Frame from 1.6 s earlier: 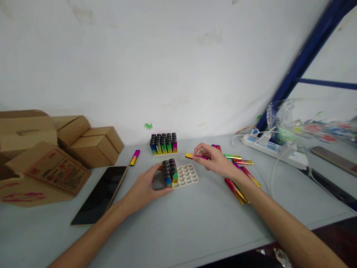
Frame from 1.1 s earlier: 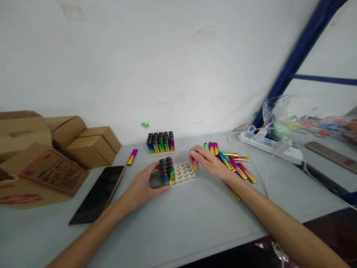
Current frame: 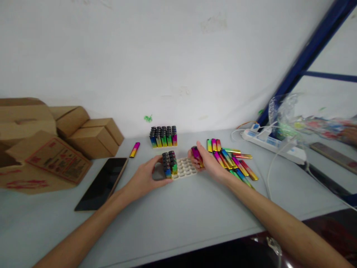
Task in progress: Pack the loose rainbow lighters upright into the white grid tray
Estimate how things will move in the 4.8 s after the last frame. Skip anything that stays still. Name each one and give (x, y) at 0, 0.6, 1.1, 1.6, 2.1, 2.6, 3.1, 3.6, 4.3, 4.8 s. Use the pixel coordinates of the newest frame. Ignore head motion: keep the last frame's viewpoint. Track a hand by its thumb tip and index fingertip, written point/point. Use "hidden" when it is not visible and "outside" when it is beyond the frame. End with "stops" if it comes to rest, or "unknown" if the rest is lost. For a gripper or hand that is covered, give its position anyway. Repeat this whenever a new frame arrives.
magenta-gold lighter: (197, 156) (180, 169) (177, 170) (173, 170) (175, 178) stops
red-gold lighter: (231, 182) (231, 182) (231, 182) (231, 182) (231, 182) (222, 176) (193, 148) (195, 157) (189, 153) (180, 162)
right hand: (193, 143)/(191, 160) (178, 170)/(178, 165) (175, 174)/(175, 167) (172, 176)/(179, 172) (225, 162)/(226, 163) (218, 175)/(222, 176) (189, 151)/(190, 152) (191, 150)/(198, 162) (188, 146)/(183, 152) (179, 162)/(179, 159)

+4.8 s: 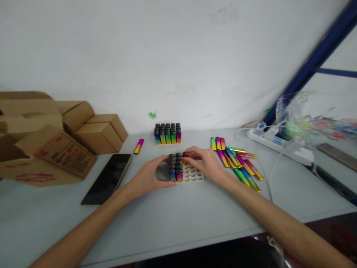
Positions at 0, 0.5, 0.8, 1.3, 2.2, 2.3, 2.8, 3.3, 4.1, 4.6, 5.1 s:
magenta-gold lighter: (223, 159) (222, 156) (222, 156) (207, 152) (202, 155) (203, 151) (210, 144) (215, 148) (192, 159) (187, 161) (185, 159)
right hand: (184, 159)/(183, 156) (202, 158)/(198, 150) (222, 159)/(223, 158) (210, 154)/(204, 155) (198, 157)/(198, 155) (198, 155)/(198, 154) (200, 145)/(205, 152) (205, 146)/(213, 155) (190, 160)/(190, 160) (188, 162)/(188, 154) (186, 161)/(181, 155)

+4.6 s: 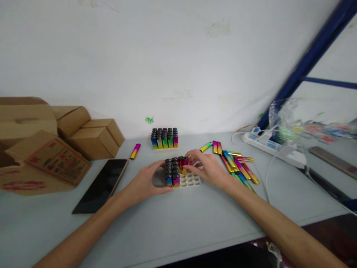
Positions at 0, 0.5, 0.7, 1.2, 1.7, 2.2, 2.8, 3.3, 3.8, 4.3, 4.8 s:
green-gold lighter: (206, 147) (206, 147) (206, 147) (206, 147) (201, 144) (201, 148) (211, 149) (209, 149) (205, 152) (190, 167) (184, 167)
right hand: (185, 167)/(185, 158) (182, 165)/(179, 159) (183, 165)/(179, 159) (212, 142)/(210, 139) (198, 151)/(200, 151) (199, 149)/(197, 145) (208, 138)/(211, 155) (201, 146)/(207, 158) (195, 149)/(199, 157) (187, 167)/(186, 165) (186, 169)/(186, 163)

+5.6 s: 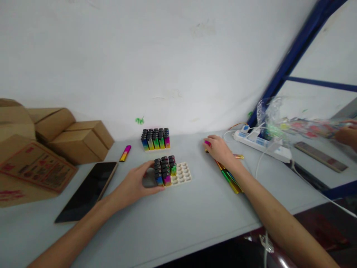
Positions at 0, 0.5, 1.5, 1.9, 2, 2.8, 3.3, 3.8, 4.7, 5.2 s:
magenta-gold lighter: (207, 144) (193, 159) (199, 145) (202, 151) (201, 151) (176, 170) (174, 173) stops
red-gold lighter: (211, 145) (197, 160) (196, 159) (196, 159) (196, 159) (196, 159) (196, 159) (197, 159) (195, 148) (200, 151)
right hand: (203, 143)/(203, 144) (191, 160)/(184, 156) (193, 145)/(194, 150) (193, 150)/(201, 158) (191, 150)/(200, 158) (174, 173)/(178, 167) (173, 177)/(177, 174) (196, 157)/(192, 157) (190, 155)/(193, 154) (192, 147)/(201, 160)

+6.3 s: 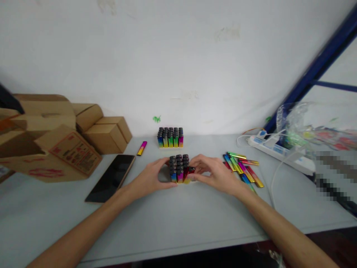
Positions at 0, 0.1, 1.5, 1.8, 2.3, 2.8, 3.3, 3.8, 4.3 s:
green-gold lighter: (238, 156) (238, 156) (231, 146) (216, 149) (214, 157) (214, 155) (197, 163) (194, 165) (194, 165)
blue-gold lighter: (229, 162) (229, 162) (229, 162) (229, 162) (229, 162) (229, 162) (229, 162) (229, 162) (224, 155)
right hand: (189, 177)/(189, 168) (189, 176)/(190, 168) (225, 148)/(224, 147) (210, 150)/(206, 149) (202, 154)/(214, 164) (202, 153)/(211, 162) (195, 160)/(201, 168) (192, 169)/(193, 170) (219, 158)/(219, 152)

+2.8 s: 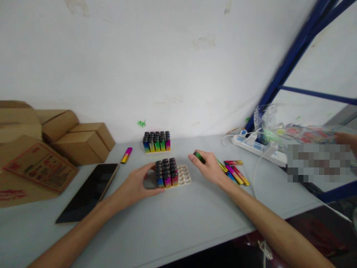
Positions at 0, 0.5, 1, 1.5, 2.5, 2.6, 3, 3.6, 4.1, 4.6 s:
white grid tray: (173, 177) (174, 185) stops
green-gold lighter: (200, 157) (184, 166) (182, 169) stops
blue-gold lighter: (214, 163) (214, 163) (214, 163) (211, 156) (205, 147) (207, 147) (210, 150) (194, 156) (186, 168) (183, 171)
right hand: (189, 156)/(198, 164) (182, 164)/(188, 170) (180, 173)/(181, 173) (206, 159)/(206, 153) (200, 144)/(197, 147) (198, 145)/(200, 151) (200, 145)/(208, 156) (189, 158)/(186, 158) (185, 168)/(187, 160) (182, 174)/(185, 160)

